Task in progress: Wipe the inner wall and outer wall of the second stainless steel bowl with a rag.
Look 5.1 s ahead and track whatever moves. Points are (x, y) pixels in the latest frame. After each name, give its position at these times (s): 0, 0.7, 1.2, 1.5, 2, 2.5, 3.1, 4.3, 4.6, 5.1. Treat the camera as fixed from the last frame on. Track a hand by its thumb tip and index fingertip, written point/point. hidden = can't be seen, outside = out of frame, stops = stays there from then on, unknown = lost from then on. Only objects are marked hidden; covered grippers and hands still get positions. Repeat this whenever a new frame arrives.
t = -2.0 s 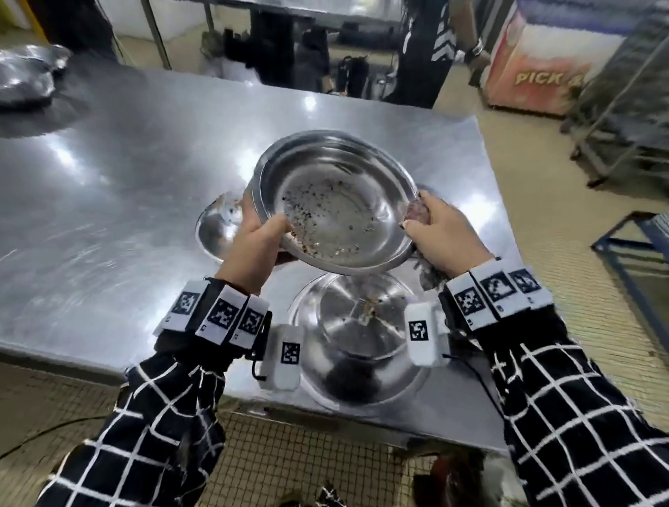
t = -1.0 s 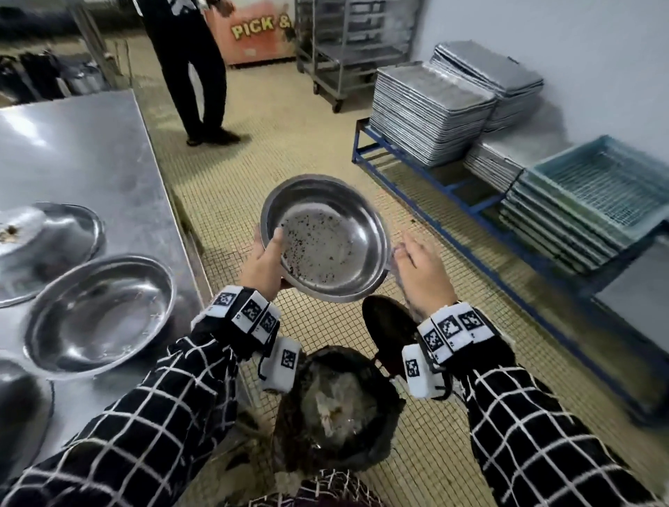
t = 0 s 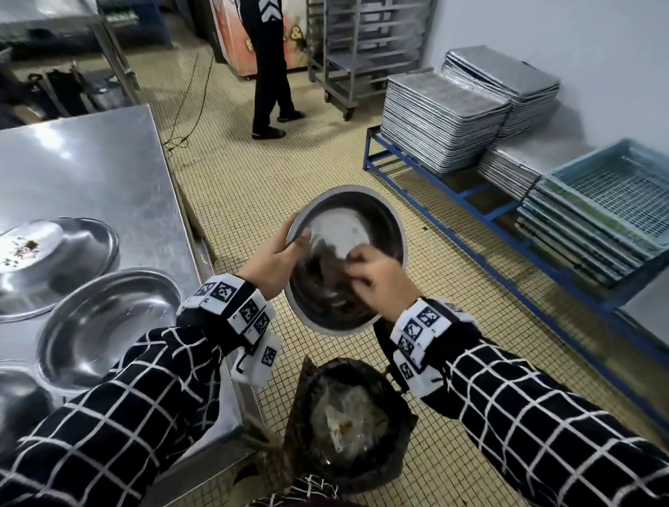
stainless steel bowl: (344, 258) (366, 229) (351, 231) (362, 235) (338, 222) (345, 210) (355, 185) (324, 242) (316, 209) (315, 228)
gray-purple rag: (332, 269) (355, 269) (376, 237) (325, 249) (373, 270) (341, 248) (318, 247) (401, 224) (394, 236) (293, 274)
left hand: (314, 226)/(316, 208) (329, 217)/(330, 184) (311, 211)/(308, 180) (322, 209)/(322, 184) (299, 201)/(302, 170) (299, 185)/(296, 166) (292, 178)/(297, 153) (280, 218)/(272, 198) (287, 238)/(282, 228) (270, 219)/(267, 207)
right hand: (352, 281)/(343, 272) (361, 278)/(347, 263) (383, 224)/(382, 206) (324, 265)/(311, 247) (375, 264)/(365, 251) (343, 249)/(340, 230) (310, 276)/(302, 236) (385, 228)/(389, 222) (382, 231)/(381, 236) (280, 297)/(278, 266)

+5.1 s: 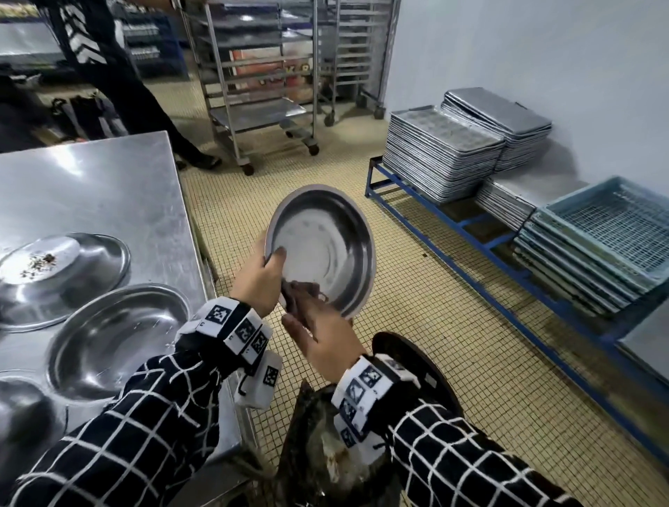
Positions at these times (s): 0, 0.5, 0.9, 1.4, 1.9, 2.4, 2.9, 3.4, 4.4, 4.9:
stainless steel bowl: (321, 252) (327, 248) (335, 272) (346, 233) (307, 254) (304, 265) (306, 266) (333, 250) (315, 245) (316, 257)
gray-purple rag: (300, 294) (317, 294) (387, 240) (415, 253) (355, 260) (325, 294) (359, 262) (407, 253) (317, 289) (322, 295)
left hand: (281, 242)/(277, 231) (286, 231)/(286, 218) (297, 247)/(309, 273) (316, 266)/(309, 249) (271, 250)/(267, 250) (261, 250)/(258, 239) (262, 255)/(268, 249) (286, 246)/(271, 229) (278, 224)/(272, 212) (271, 234)/(281, 226)
right hand: (287, 316)/(285, 287) (313, 311)/(299, 293) (375, 259)/(392, 226) (401, 255)/(402, 254) (343, 265)/(348, 258) (298, 312)/(292, 297) (346, 287)/(352, 258) (393, 254)/(394, 257) (317, 308)/(309, 286) (316, 320)/(304, 293)

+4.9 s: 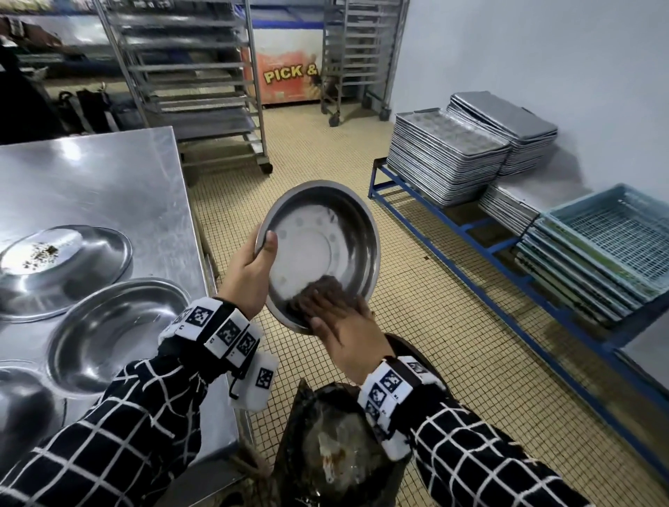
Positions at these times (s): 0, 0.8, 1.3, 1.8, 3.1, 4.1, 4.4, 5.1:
stainless steel bowl: (318, 256) (313, 266) (324, 285) (328, 256) (329, 257) (315, 230) (327, 220) (306, 234)
gray-purple rag: (323, 295) (369, 239) (375, 244) (402, 242) (399, 271) (397, 226) (397, 245) (376, 269)
left hand: (274, 232)/(283, 223) (259, 239)/(276, 244) (266, 249)/(285, 250) (270, 238)/(285, 240) (282, 264)/(286, 262) (262, 230)/(281, 238) (303, 243)/(300, 247) (275, 235)/(269, 212)
right hand: (317, 319)/(305, 292) (376, 244)/(376, 220) (382, 247)/(378, 225) (398, 249)/(401, 226) (397, 268)/(405, 251) (394, 233)/(406, 210) (392, 246)/(403, 227) (378, 257)/(374, 256)

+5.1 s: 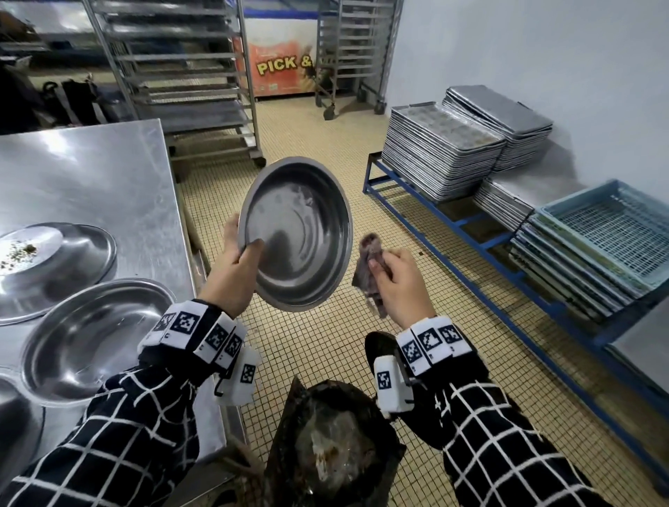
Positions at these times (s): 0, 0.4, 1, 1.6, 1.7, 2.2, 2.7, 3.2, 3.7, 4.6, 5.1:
stainless steel bowl: (296, 234) (317, 246) (333, 298) (341, 257) (343, 256) (339, 261) (332, 263) (326, 267) (309, 324) (326, 293) (337, 297)
gray-purple rag: (369, 270) (317, 290) (369, 279) (360, 274) (347, 276) (385, 250) (382, 237) (360, 220) (329, 270) (376, 240) (415, 273)
left hand: (263, 235)/(257, 211) (280, 241)/(278, 229) (310, 241)/(304, 257) (292, 226)/(306, 237) (295, 227)/(309, 239) (289, 223)/(308, 234) (276, 223)/(298, 235) (268, 230)/(290, 239) (289, 263)/(302, 272) (299, 234)/(309, 255) (278, 263)/(287, 253)
right hand: (370, 257)/(367, 256) (327, 295)/(322, 292) (369, 276)/(362, 272) (348, 300)/(361, 261) (336, 309)/(352, 264) (381, 265)/(395, 238) (380, 242)/(397, 218) (362, 241)/(378, 212) (332, 285)/(340, 267) (381, 260)/(384, 242) (405, 271)/(397, 265)

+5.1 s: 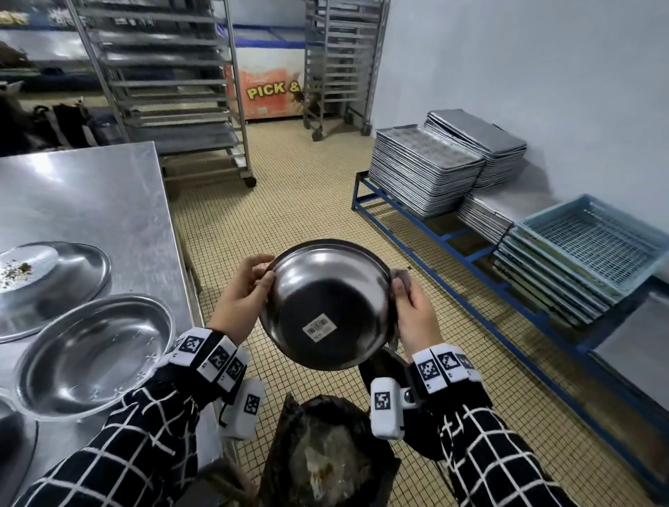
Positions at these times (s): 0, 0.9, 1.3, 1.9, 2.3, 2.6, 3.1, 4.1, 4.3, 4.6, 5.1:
stainless steel bowl: (328, 304) (325, 309) (320, 304) (330, 315) (317, 338) (292, 330) (295, 303) (337, 329) (325, 322) (304, 321) (304, 296)
gray-purple rag: (400, 280) (379, 272) (354, 252) (394, 282) (352, 271) (321, 281) (346, 268) (355, 277) (335, 269) (331, 251) (352, 250)
left hand: (272, 273)/(281, 264) (297, 268)/(302, 285) (311, 267)/(310, 286) (277, 286)/(289, 280) (301, 290)/(305, 302) (279, 280)/(286, 287) (265, 265)/(274, 278) (293, 286)/(299, 282) (300, 285)/(305, 297) (283, 271)/(292, 283) (265, 244)/(279, 267)
right hand: (391, 278)/(383, 273) (376, 290)/(368, 284) (346, 278)/(359, 251) (391, 281)/(382, 282) (364, 278)/(365, 264) (301, 305)/(304, 285) (335, 288)/(343, 264) (354, 278)/(352, 282) (335, 273)/(335, 275) (330, 273)/(332, 252) (347, 266)/(348, 253)

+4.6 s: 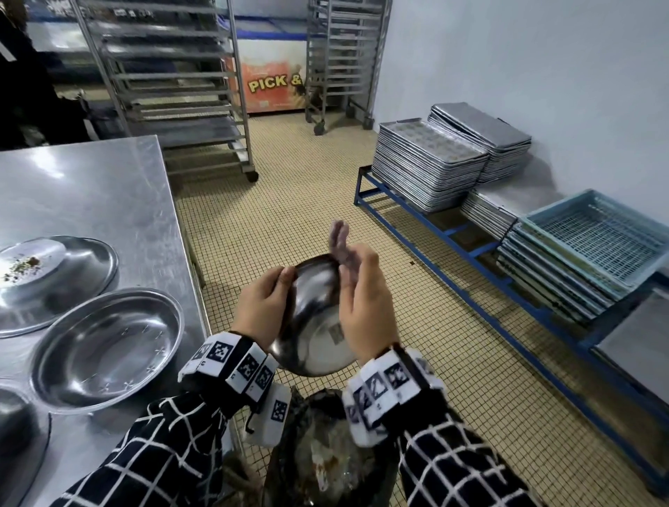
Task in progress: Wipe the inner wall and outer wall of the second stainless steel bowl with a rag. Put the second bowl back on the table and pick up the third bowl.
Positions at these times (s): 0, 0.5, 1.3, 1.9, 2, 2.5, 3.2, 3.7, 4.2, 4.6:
stainless steel bowl: (315, 316) (314, 290) (330, 292) (320, 299) (325, 288) (321, 280) (312, 279) outside outside outside
gray-purple rag: (342, 247) (362, 245) (398, 278) (338, 248) (346, 245) (361, 251) (368, 335) (173, 363) outside outside
left hand: (293, 266)/(302, 278) (275, 239)/(289, 263) (269, 248)/(283, 266) (294, 252)/(303, 260) (290, 247)/(300, 255) (287, 248)/(299, 254) (251, 287)/(243, 257) outside outside outside
right hand: (341, 268)/(343, 247) (358, 262)/(357, 248) (398, 272)/(387, 270) (339, 261)/(341, 241) (332, 275)/(338, 245) (337, 278)/(351, 244) (367, 294)/(356, 295) (143, 308)/(144, 331) outside outside

